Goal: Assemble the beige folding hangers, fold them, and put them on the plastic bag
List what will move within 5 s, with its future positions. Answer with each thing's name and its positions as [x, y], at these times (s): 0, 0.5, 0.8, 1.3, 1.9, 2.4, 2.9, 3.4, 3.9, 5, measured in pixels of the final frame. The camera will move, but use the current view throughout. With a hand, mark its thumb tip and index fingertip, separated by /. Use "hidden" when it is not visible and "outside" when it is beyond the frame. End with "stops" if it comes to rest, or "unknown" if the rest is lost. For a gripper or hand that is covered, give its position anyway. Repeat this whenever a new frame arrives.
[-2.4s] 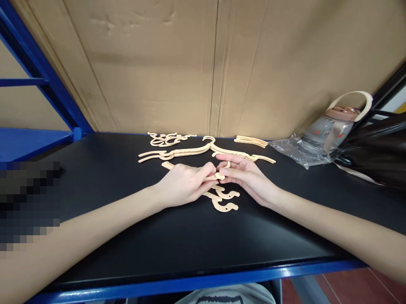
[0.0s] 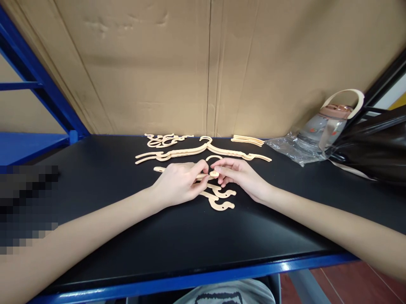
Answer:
beige hanger hook: [217, 159] [219, 158] [218, 158] [217, 159] [218, 156] [217, 156] [224, 162] [227, 159] [227, 161] [226, 165]
beige hanger arm: [186, 175] [186, 173] [188, 172] [187, 173] [186, 172] [188, 174] [190, 168] [191, 168] [192, 169] [189, 170]
right hand: [214, 170]/[211, 168] [215, 177]/[210, 167] [217, 166]/[212, 165] [213, 170]/[213, 163] [213, 172]/[213, 168] [212, 175]/[210, 167] [212, 176]/[214, 171] [211, 177]/[214, 175] [211, 182]/[214, 178] [216, 174]/[218, 171]

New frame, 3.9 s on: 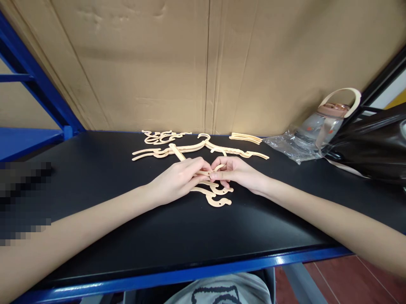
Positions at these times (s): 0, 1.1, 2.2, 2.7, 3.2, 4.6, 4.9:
beige hanger hook: [224, 157] [223, 162] [223, 161] [221, 163] [221, 159] [216, 155] [216, 155]
right hand: [208, 178]/[211, 174] [213, 170]/[215, 168] [213, 171]/[212, 164] [209, 172]/[210, 167] [206, 171]/[210, 171] [213, 161]/[208, 163] [212, 161]/[209, 163]

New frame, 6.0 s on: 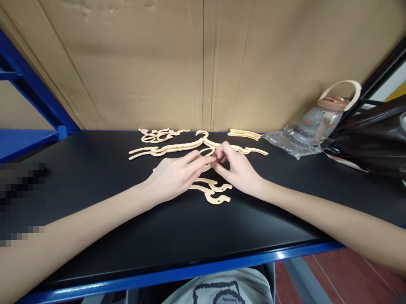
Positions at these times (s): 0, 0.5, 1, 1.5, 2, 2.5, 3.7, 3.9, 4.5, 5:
beige hanger hook: [212, 152] [203, 139] [200, 137] [203, 137] [207, 143] [208, 144] [216, 146] [215, 145] [204, 150] [204, 150]
beige hanger arm: [180, 173] [169, 164] [165, 163] [167, 161] [170, 163] [172, 165] [179, 169] [179, 171] [175, 188] [175, 186]
beige hanger arm: [202, 171] [199, 173] [202, 162] [210, 155] [243, 139] [240, 168] [235, 171] [234, 171] [233, 170] [228, 169]
left hand: [202, 168]/[212, 159] [198, 160]/[206, 152] [197, 159]/[197, 154] [199, 158]/[196, 157] [204, 165]/[201, 163] [196, 163]/[201, 163] [204, 170]/[207, 167] [206, 170]/[204, 166] [206, 167]/[203, 161] [205, 168]/[205, 164]
right hand: [213, 164]/[218, 162] [208, 172]/[207, 172] [213, 163]/[213, 167] [224, 148]/[226, 152] [257, 117]/[252, 131] [220, 153]/[221, 164] [213, 170]/[214, 166] [212, 171]/[213, 166] [214, 170]/[209, 163] [211, 174]/[207, 168]

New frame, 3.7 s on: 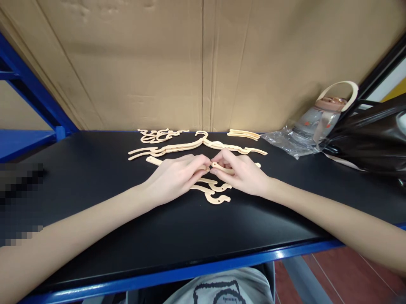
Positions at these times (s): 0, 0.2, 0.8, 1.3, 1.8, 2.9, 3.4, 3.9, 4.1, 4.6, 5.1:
beige hanger hook: [216, 146] [215, 145] [204, 150] [204, 150] [204, 150] [207, 154] [208, 153] [208, 153] [208, 153] stops
beige hanger arm: [179, 169] [179, 172] [175, 188] stops
beige hanger arm: [235, 171] [235, 171] [233, 170] [228, 169] [225, 166] [221, 167] [221, 165] [221, 166] [221, 166] [222, 167] [224, 169]
left hand: [204, 170]/[207, 167] [206, 170]/[204, 166] [206, 167]/[203, 161] [205, 168]/[205, 164] [205, 168]/[205, 165] [206, 174]/[210, 174] [207, 174]/[210, 173] [207, 172]/[209, 171] [207, 175]/[210, 172] [207, 177]/[208, 175] [207, 176]/[205, 177]
right hand: [213, 170]/[214, 166] [212, 171]/[213, 166] [214, 170]/[209, 163] [211, 174]/[207, 168] [211, 173]/[212, 172] [209, 180]/[209, 177] [209, 177]/[207, 173] [210, 180]/[210, 178] [210, 181]/[209, 179] [211, 182]/[210, 181] [207, 182]/[208, 178]

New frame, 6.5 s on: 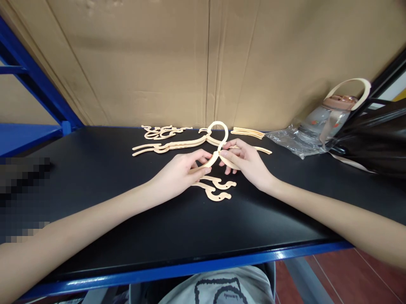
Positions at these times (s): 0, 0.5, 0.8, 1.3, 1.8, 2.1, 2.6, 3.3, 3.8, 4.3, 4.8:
beige hanger hook: [223, 129] [226, 127] [226, 127] [225, 132] [244, 140] [243, 143] [240, 145] [240, 145] [240, 147] stops
beige hanger arm: [193, 171] [196, 166] [196, 163] [195, 165] [210, 153] [213, 153] [211, 158] [211, 159] [209, 161] [209, 163] [210, 164]
beige notched hanger end piece: [216, 182] [216, 182] [216, 182] [216, 182] [216, 182] [216, 182] [217, 179] [216, 181] [214, 176] [195, 157] [197, 160]
beige notched hanger end piece: [209, 193] [209, 193] [209, 193] [209, 193] [209, 193] [209, 193] [207, 189] [201, 187] [197, 185] stops
left hand: [214, 168]/[215, 164] [210, 170]/[213, 160] [209, 166]/[210, 161] [211, 168]/[211, 164] [187, 147]/[190, 144] [213, 174]/[205, 157] [215, 187]/[219, 174] [212, 183]/[220, 182] [214, 179]/[214, 179] [201, 159]/[193, 161] [205, 163]/[203, 153]
right hand: [220, 151]/[223, 153] [222, 147]/[222, 154] [223, 151]/[226, 147] [217, 166]/[208, 160] [227, 158]/[217, 154] [227, 156]/[219, 154] [224, 160]/[216, 159] [223, 159]/[215, 160] [221, 161]/[214, 162] [219, 165]/[215, 165] [218, 165]/[215, 166]

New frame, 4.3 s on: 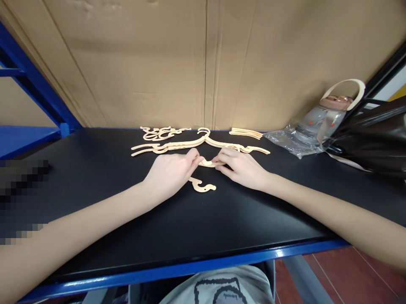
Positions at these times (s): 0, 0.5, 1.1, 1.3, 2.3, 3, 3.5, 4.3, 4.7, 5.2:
beige hanger hook: [236, 148] [235, 148] [227, 150] [227, 150] [233, 142] [241, 137] [241, 136] [242, 132] [246, 130] [252, 129]
beige hanger arm: [207, 164] [208, 165] [206, 171] [206, 173] [209, 167] [206, 169] stops
beige hanger arm: hidden hidden hidden hidden [260, 170] [256, 158] [253, 159] [254, 161] stops
beige notched hanger end piece: [193, 158] [196, 160] [193, 160] [191, 161] [184, 158] [171, 172] [168, 179] stops
left hand: [200, 159]/[192, 161] [203, 163]/[202, 154] [198, 159]/[196, 160] [204, 163]/[193, 163] [193, 156]/[187, 164] [196, 165]/[185, 180] [194, 177]/[184, 194] [191, 179]/[190, 190] [191, 177]/[188, 188] [188, 177]/[184, 187]
right hand: [218, 165]/[214, 165] [217, 166]/[214, 166] [212, 175]/[216, 172] [211, 177]/[219, 173] [213, 169]/[217, 171] [213, 170]/[218, 171] [211, 174]/[216, 175] [211, 172]/[215, 175] stops

